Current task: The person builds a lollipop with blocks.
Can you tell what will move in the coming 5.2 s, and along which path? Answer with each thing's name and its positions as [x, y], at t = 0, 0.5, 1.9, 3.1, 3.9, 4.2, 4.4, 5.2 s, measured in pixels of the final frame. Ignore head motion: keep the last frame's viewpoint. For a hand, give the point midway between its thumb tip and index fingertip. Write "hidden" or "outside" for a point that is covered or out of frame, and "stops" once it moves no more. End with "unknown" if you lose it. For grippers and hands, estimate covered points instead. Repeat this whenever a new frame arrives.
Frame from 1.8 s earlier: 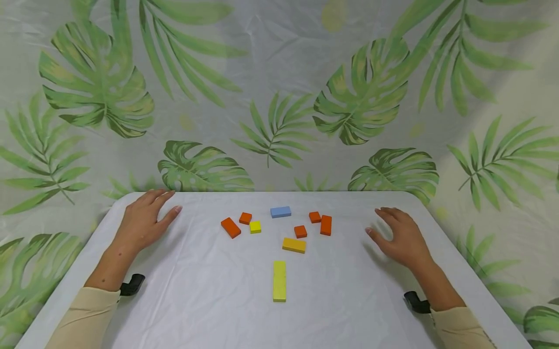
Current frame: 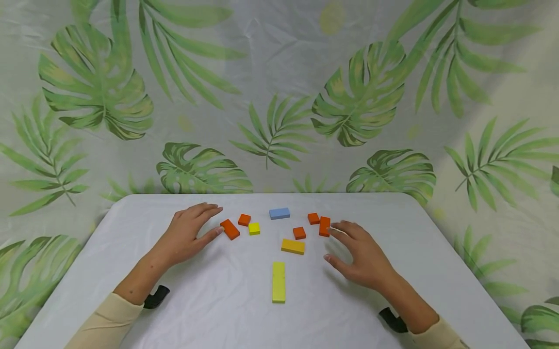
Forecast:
yellow-orange rectangular block: [293, 246] [293, 246] [293, 246] [293, 246] [290, 247] [287, 247] [285, 247] [280, 250]
left hand: [227, 219] [239, 227] [276, 252] [295, 255] [293, 255] [290, 254] [288, 254] [282, 257]
right hand: [330, 243] [318, 251] [286, 302] [287, 304] unknown

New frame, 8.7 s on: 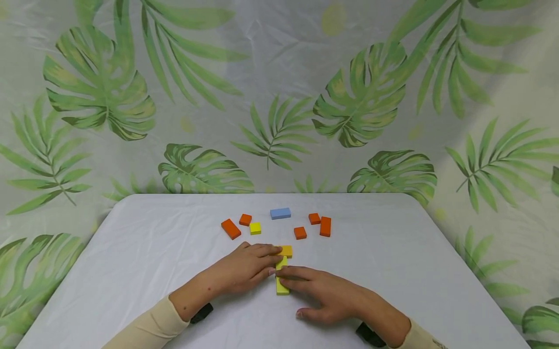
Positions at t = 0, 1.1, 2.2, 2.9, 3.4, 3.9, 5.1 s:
right hand: [291, 295] [291, 296] [299, 277] [307, 249] [306, 242] [307, 245] [301, 249]

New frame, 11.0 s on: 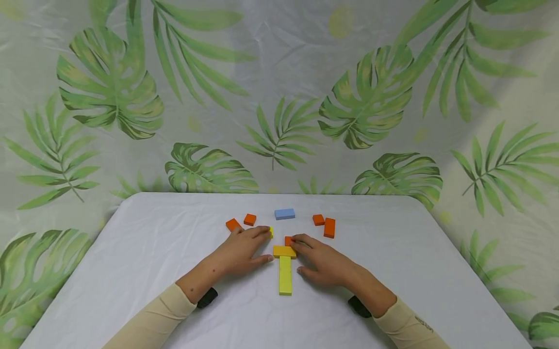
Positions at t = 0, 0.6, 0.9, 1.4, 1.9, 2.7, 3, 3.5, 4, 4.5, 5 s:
small yellow square block: [268, 233] [275, 237] [277, 238] stops
left hand: [276, 244] [282, 251] [284, 252] stops

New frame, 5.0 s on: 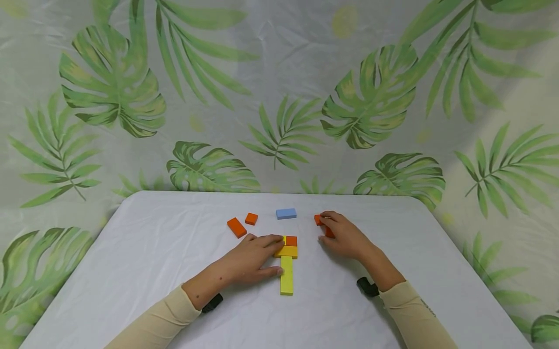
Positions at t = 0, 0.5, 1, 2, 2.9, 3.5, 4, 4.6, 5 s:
small red square block: [320, 220] [320, 220] [316, 221] [309, 224] [300, 227] [295, 228] [293, 230] stops
right hand: [323, 227] [323, 228] [319, 230] [313, 234] [306, 237] [301, 239] [300, 241] stops

